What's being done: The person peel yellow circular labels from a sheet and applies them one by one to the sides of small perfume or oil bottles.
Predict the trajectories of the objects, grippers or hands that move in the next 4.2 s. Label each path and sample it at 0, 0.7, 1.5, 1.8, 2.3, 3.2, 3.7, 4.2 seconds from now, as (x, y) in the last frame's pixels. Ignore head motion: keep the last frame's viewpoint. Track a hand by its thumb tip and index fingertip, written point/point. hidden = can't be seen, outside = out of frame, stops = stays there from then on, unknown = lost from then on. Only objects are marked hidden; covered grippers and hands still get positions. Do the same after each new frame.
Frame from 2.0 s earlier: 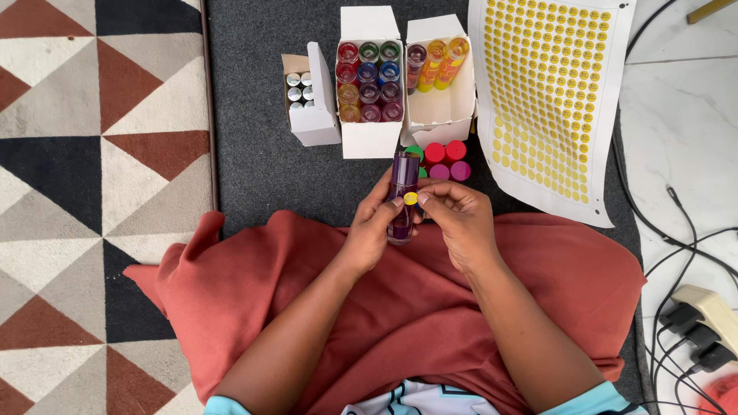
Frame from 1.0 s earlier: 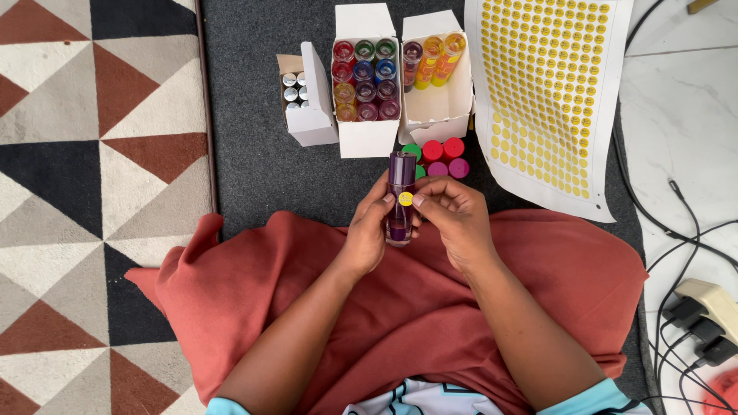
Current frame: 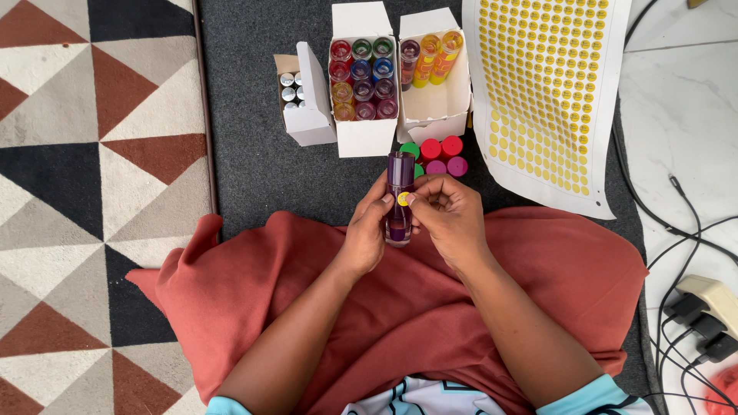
purple perfume bottle: (399, 198) (401, 201) (401, 202) (399, 202) (393, 200) (402, 208) (400, 183) (401, 187)
round yellow label: (405, 198) (403, 202) (403, 203) (399, 205) (395, 204) (405, 205) (402, 182) (403, 185)
left hand: (391, 198)/(398, 163) (391, 201)/(401, 168) (388, 195)/(397, 168) (381, 195)/(399, 169) (382, 193)/(383, 154) (399, 222)/(384, 166) (391, 186)/(387, 144) (392, 188)/(386, 141)
right hand: (407, 197)/(410, 196) (406, 195)/(410, 180) (412, 193)/(408, 187) (400, 205)/(407, 188) (396, 201)/(392, 174) (408, 217)/(403, 185) (405, 182)/(398, 162) (406, 190)/(398, 164)

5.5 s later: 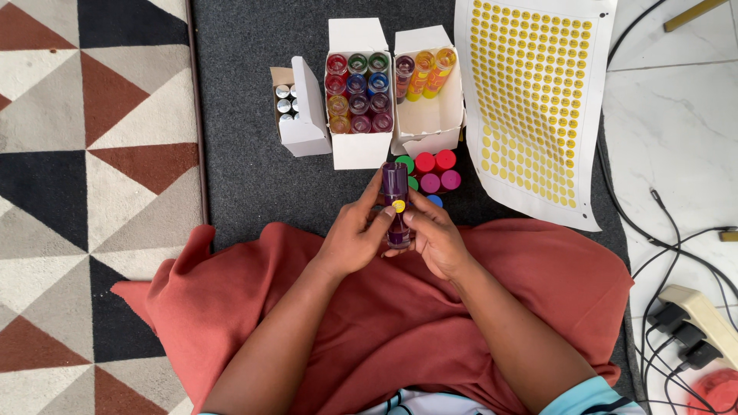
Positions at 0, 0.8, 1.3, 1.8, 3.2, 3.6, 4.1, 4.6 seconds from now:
left hand: (390, 208)/(384, 164) (389, 205)/(387, 176) (391, 221)/(385, 168) (398, 222)/(387, 172) (390, 212)/(384, 168) stops

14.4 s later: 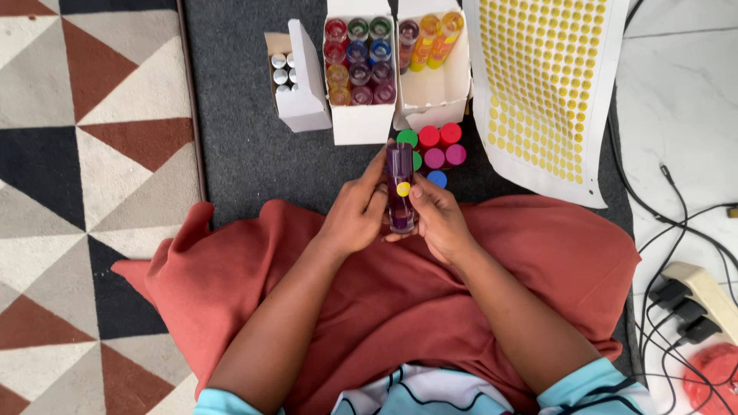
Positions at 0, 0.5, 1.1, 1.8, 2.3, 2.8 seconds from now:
left hand: (378, 193)/(388, 146) (392, 192)/(391, 146) (403, 204)/(395, 151) (396, 193)/(395, 157) (395, 202)/(392, 146) (394, 203)/(389, 146)

